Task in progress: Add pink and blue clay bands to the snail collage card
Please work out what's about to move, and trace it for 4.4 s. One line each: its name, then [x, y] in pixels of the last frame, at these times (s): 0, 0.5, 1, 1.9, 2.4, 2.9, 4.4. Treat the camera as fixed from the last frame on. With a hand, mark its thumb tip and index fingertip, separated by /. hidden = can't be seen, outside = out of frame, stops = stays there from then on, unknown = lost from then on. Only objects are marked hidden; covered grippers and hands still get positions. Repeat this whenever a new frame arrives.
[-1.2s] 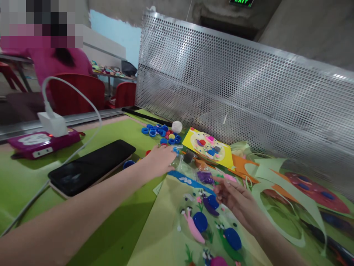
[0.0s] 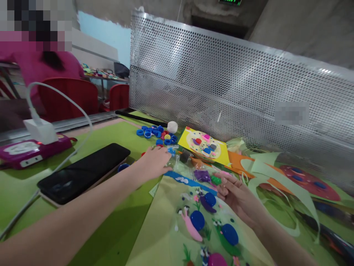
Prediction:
blue clay band: [184, 180] [184, 180] [184, 180] [184, 180] [180, 181] [175, 179] [176, 181]
left hand: [170, 168]/[168, 160] [170, 165]/[167, 161] [169, 166]/[168, 162] [168, 181]/[170, 179] [166, 181]/[170, 175] [164, 181]/[168, 174] [155, 183]/[166, 176]
right hand: [222, 178]/[215, 174] [218, 183]/[213, 173] [215, 188]/[213, 175] [198, 192]/[193, 186] [188, 183]/[179, 175] [184, 182]/[170, 169] [192, 192]/[177, 172]

